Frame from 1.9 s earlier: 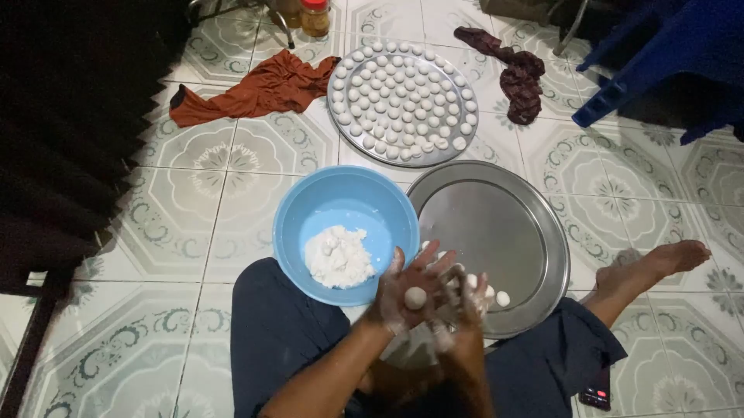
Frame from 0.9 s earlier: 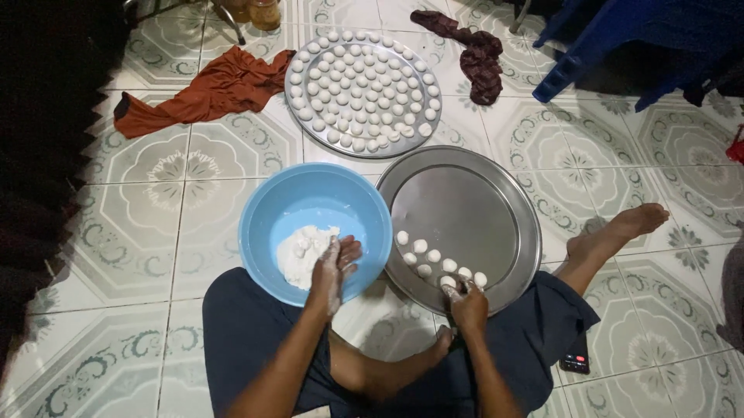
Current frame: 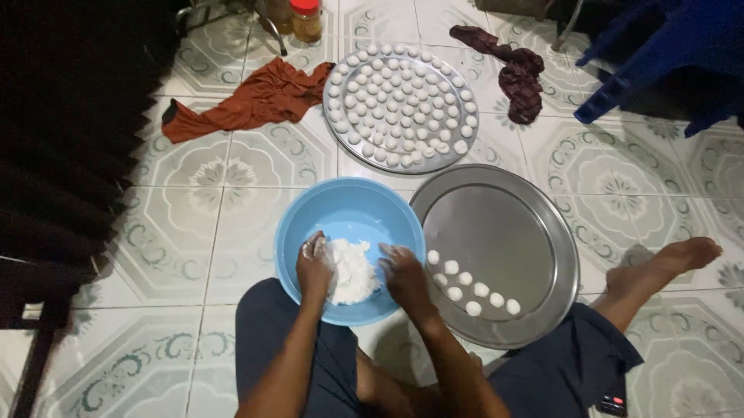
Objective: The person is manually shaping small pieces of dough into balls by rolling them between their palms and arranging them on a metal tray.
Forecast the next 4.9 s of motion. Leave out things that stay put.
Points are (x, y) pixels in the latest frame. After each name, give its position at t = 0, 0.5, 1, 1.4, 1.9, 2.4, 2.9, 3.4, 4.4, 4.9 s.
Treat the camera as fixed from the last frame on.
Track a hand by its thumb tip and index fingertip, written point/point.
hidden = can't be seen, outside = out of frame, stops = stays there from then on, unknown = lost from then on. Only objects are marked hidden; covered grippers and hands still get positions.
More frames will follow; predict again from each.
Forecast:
small white dough ball: hidden hidden hidden (378, 237) (389, 273) (396, 284) (400, 283) (418, 309) hidden hidden
large lump of white dough: (349, 271) (348, 269) (361, 260) (358, 267) (339, 267) (339, 267) (355, 271) (355, 280) stops
left hand: (321, 238)/(320, 232) (311, 232)/(313, 227) (313, 236)/(319, 230) (333, 233)/(335, 225) (382, 276)/(377, 257) (391, 283)/(388, 271) (345, 270)/(348, 253) (405, 309)/(417, 277) (416, 274)/(432, 258) (431, 287)/(444, 284)
right hand: (385, 263)/(382, 264) (335, 261)/(326, 245) (323, 255)/(328, 255) (366, 235)/(370, 227) (388, 280)/(382, 280) (389, 295)/(386, 288) (396, 293)/(390, 292) (404, 286)/(415, 252) (424, 293)/(439, 257) (427, 290)/(457, 266)

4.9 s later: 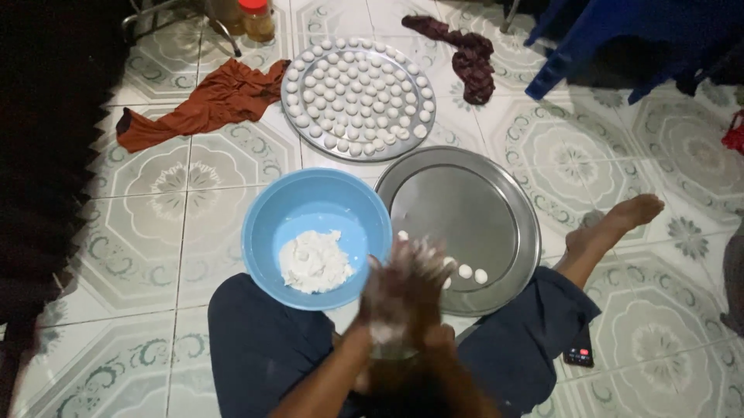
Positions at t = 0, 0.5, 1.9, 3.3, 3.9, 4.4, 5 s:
small white dough ball: hidden (409, 307) (466, 289) (481, 267) stops
left hand: (396, 268)/(406, 261) (410, 301)/(418, 280) (352, 251)/(379, 255) (314, 239)/(340, 240) (274, 232)/(280, 229) (280, 233)/(284, 230) (288, 233)/(290, 230)
right hand: (393, 270)/(418, 244) (419, 272)/(422, 244) (465, 294)/(475, 284) (455, 296)/(456, 299) (345, 265)/(346, 244) (319, 260)/(310, 241) (331, 251)/(326, 239)

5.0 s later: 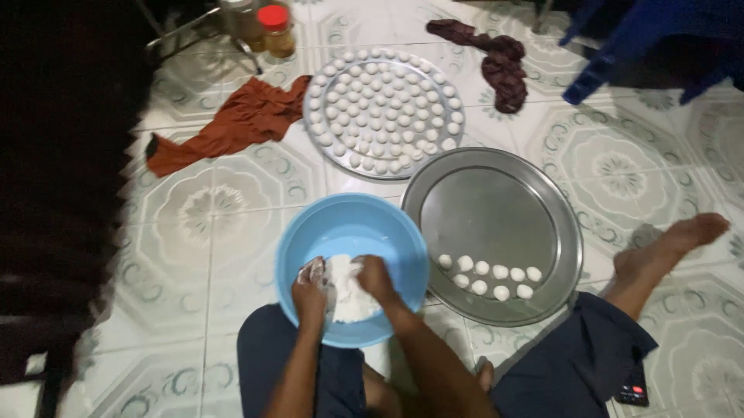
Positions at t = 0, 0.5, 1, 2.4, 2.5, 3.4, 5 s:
small white dough ball: (355, 268) (371, 283) (381, 293) hidden hidden hidden hidden
large lump of white dough: (348, 290) (343, 318) stops
left hand: (316, 262)/(318, 257) (375, 299)/(366, 270) (378, 303)/(377, 284) (368, 294)/(390, 267) (367, 302)/(393, 271) (379, 315)/(388, 298) (377, 304)/(393, 286)
right hand: (360, 274)/(354, 262) (385, 288)/(381, 273) (390, 294)/(391, 274) (356, 311)/(369, 266) (364, 303)/(372, 262) (376, 306)/(395, 272) (379, 320)/(389, 284)

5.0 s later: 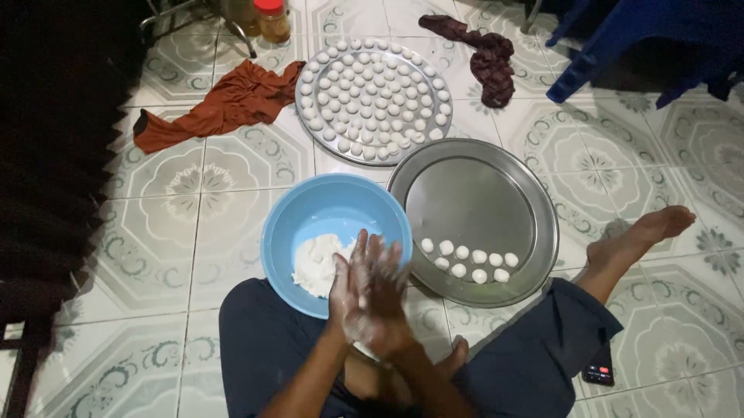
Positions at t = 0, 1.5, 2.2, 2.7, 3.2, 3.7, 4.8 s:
light blue plastic basin: (336, 245) (336, 245) (336, 245) (336, 245) (336, 245) (340, 247) (348, 255)
left hand: (356, 268)/(373, 254) (316, 246)/(331, 242) (312, 243)/(329, 240) (310, 246)/(327, 242) (295, 243)/(299, 235) (308, 232)/(304, 226) (304, 227)/(311, 234)
right hand: (358, 277)/(368, 242) (412, 270)/(421, 265) (417, 274)/(419, 267) (435, 299)/(439, 293) (365, 273)/(364, 253) (347, 293)/(350, 278) (321, 270)/(324, 251)

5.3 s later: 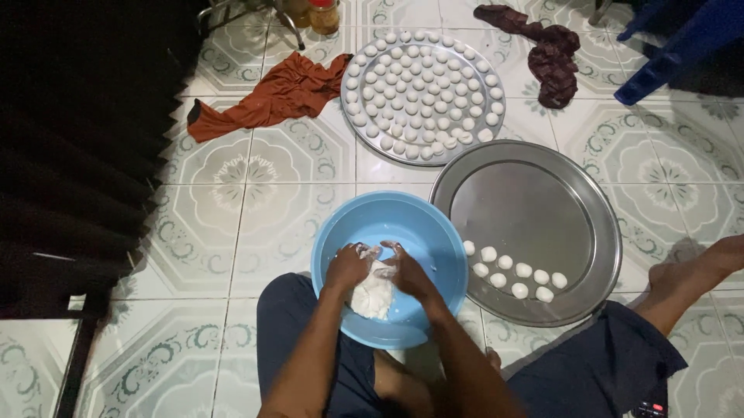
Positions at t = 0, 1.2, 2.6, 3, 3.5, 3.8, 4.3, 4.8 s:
small white dough ball: (379, 267) (411, 267) (416, 276) (409, 280) (412, 275) (404, 276) (402, 276) (364, 261)
large lump of white dough: (371, 293) (357, 270) (357, 270) (357, 270) (357, 270) (357, 270) (357, 270) (378, 270)
left hand: (373, 254)/(368, 251) (413, 289)/(406, 259) (402, 288)/(408, 262) (402, 286)/(406, 267) (403, 282)/(406, 269) (401, 274)/(408, 262) (396, 272)/(400, 260) (354, 257)/(359, 242)
right hand: (380, 272)/(381, 243) (417, 264)/(416, 255) (423, 284)/(420, 267) (415, 298)/(417, 273) (414, 293)/(419, 269) (411, 294)/(415, 269) (419, 288)/(422, 279) (379, 284)/(382, 274)

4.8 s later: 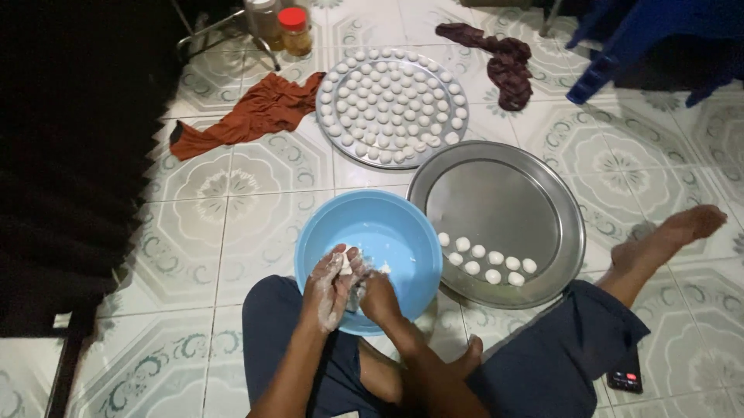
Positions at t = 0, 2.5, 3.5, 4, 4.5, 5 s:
small white dough ball: (345, 265) hidden hidden (457, 270) (450, 272) (449, 271)
light blue plastic basin: (369, 261) (369, 261) (369, 261) (368, 257) (356, 251) (354, 252)
left hand: (335, 261)/(339, 247) (403, 274)/(426, 253) (391, 267)/(407, 261) (415, 315)/(425, 281) (408, 315)/(410, 281) (402, 297)/(398, 274)
right hand: (362, 288)/(364, 280) (423, 279)/(440, 241) (422, 303)/(435, 283) (449, 280)/(461, 268) (450, 283)/(456, 268) (467, 299)/(471, 295)

